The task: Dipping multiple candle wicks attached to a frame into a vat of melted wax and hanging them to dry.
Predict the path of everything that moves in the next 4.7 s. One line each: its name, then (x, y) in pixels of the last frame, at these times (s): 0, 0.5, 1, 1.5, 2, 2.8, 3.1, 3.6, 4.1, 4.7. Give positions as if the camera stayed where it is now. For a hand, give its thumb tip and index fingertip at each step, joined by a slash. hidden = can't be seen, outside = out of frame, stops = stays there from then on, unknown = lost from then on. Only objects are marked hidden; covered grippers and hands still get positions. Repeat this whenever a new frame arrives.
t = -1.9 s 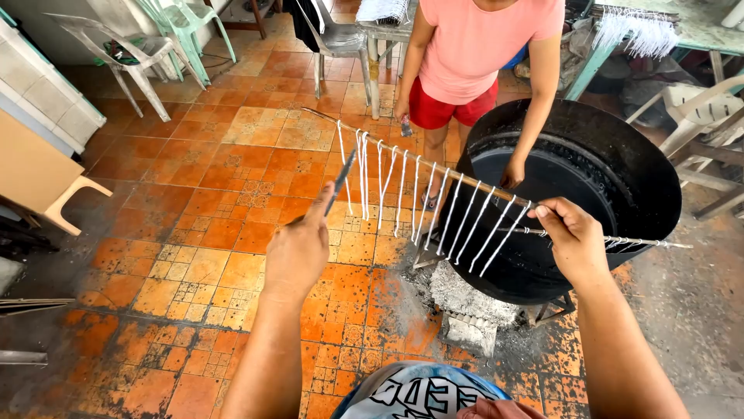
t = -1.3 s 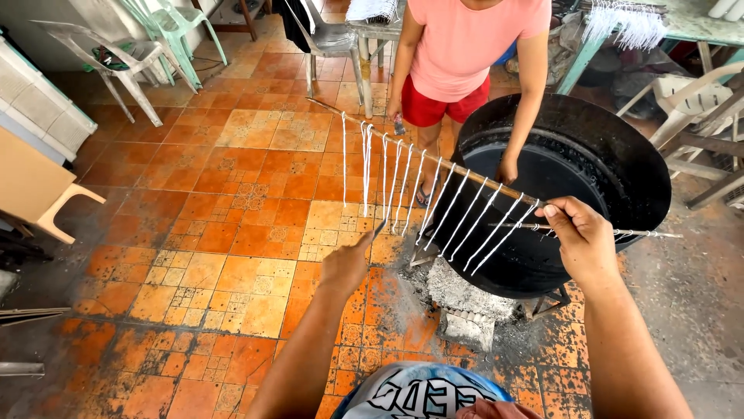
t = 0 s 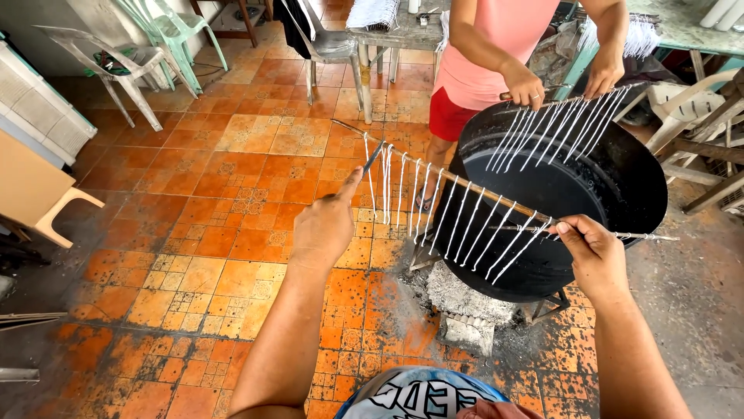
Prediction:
metal knife: (369, 164) (378, 167) (375, 179) (375, 177) (381, 181) (347, 132) (320, 117) (336, 129) (342, 132) (325, 137)
left hand: (344, 207)/(358, 168) (356, 204)/(368, 168) (354, 214)/(365, 178) (355, 210)/(366, 175) (364, 213)/(373, 177) (388, 163)/(387, 157) (367, 157)/(366, 154) (376, 171)/(379, 164) (383, 162)/(381, 162) (344, 180)/(347, 155)

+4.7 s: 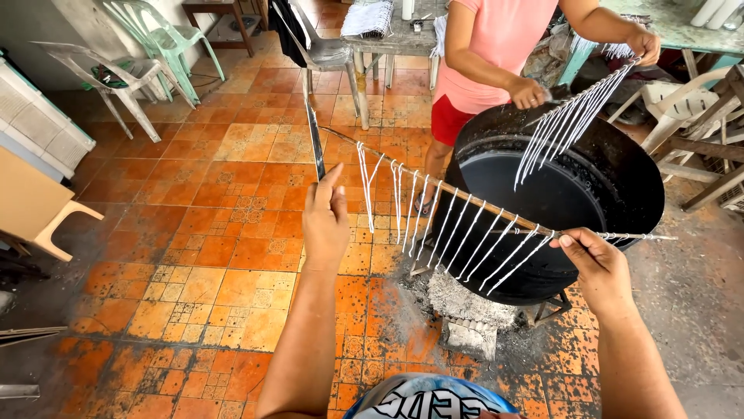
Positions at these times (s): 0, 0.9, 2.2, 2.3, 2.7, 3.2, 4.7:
metal knife: (317, 149) (359, 153) (383, 224) (378, 243) (360, 214) (388, 182) (372, 266)
wooden stick with white wicks: (449, 187) (456, 194) (468, 176) (468, 177) (475, 187) (471, 192) (471, 182)
left hand: (338, 191)/(340, 167) (351, 200)/(351, 162) (362, 261)/(374, 226) (360, 272)/(372, 241) (345, 249)/(348, 212) (366, 226)/(376, 188) (349, 285)/(367, 262)
right hand: (564, 238)/(554, 244) (572, 238)/(562, 244) (591, 227)/(581, 231) (594, 225)/(583, 230) (595, 234)/(586, 239) (591, 238)/(582, 243) (587, 227)/(576, 233)

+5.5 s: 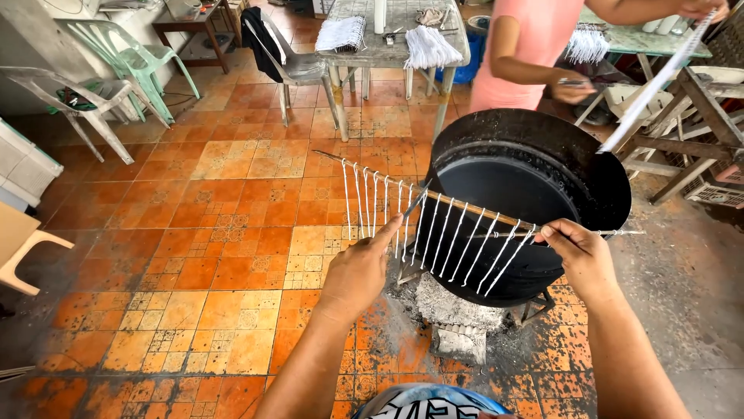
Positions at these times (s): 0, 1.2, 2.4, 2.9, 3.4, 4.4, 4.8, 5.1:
metal knife: (410, 206) (321, 160) (670, 299) outside outside outside outside outside
wooden stick with white wicks: (435, 196) (473, 208) outside outside outside outside outside outside
left hand: (382, 256)/(397, 215) (328, 218)/(331, 180) (645, 345)/(652, 343) outside outside outside outside outside
right hand: (544, 229)/(537, 238) (594, 257)/(586, 263) outside outside outside outside outside outside

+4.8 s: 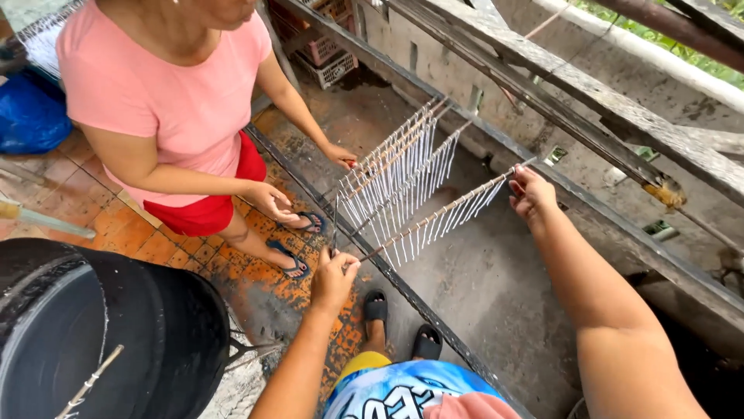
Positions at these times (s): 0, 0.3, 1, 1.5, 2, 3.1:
metal knife: (335, 230) (325, 227) (325, 204) (329, 200) stops
wooden stick with white wicks: (442, 209) (427, 206) (410, 172) (410, 169) stops
left hand: (357, 267)/(354, 265) (349, 261)/(346, 259) (350, 233)/(345, 231) (353, 229)/(348, 227) stops
right hand: (516, 165)/(522, 166) (491, 159)/(498, 159) (463, 137)/(467, 129) (461, 136)/(467, 128) (459, 133)/(466, 127) (457, 138)/(461, 126)

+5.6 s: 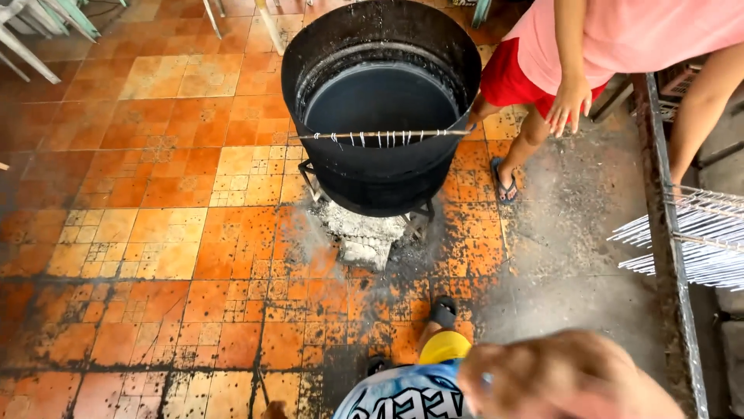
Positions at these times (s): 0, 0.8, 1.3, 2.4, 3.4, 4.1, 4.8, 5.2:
metal knife: hidden (270, 143) (276, 113) outside (451, 132) (422, 163) (386, 170) (359, 227)
wooden stick with white wicks: (381, 134) (382, 159) (383, 142) outside (439, 48) (409, 86) (389, 45) (394, 44)
left hand: (291, 370)/(296, 369) (290, 141)/(292, 146) (294, 114)/(295, 118) outside (401, 185)/(434, 136) (381, 221)/(408, 170) (350, 212)/(375, 175) (328, 248)/(353, 227)

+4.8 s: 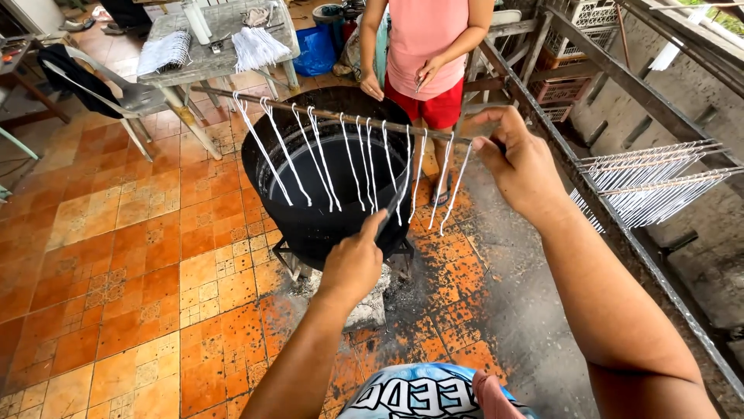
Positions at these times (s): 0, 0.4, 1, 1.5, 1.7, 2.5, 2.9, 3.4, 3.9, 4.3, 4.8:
metal knife: (392, 206) (373, 270) (371, 185) (347, 185) (348, 186) (370, 183) (378, 175) (374, 169) (367, 161) (335, 167) (340, 167)
wooden stick with white wicks: (343, 118) (341, 116) (355, 148) (365, 150) (366, 151) (371, 152) (377, 144) (380, 142) (378, 138) (378, 140) (380, 145)
left hand: (375, 251)/(384, 214) (352, 299)/(367, 272) (347, 241)/(359, 195) (327, 240)/(336, 196) (325, 239)/(336, 196) (345, 238)/(358, 196) (355, 234)/(367, 190) (354, 228)/(364, 183) (349, 227)/(349, 182) (322, 223)/(324, 180) (325, 220)/(328, 179)
right hand: (480, 145)/(478, 120) (475, 143)/(474, 120) (487, 177)/(488, 156) (495, 184)/(497, 164) (498, 184)/(500, 163) (505, 180)/(506, 160) (510, 177)/(511, 156) (511, 173)/(513, 152) (509, 167)/(512, 153) (510, 168)/(514, 153) (513, 171)/(518, 157)

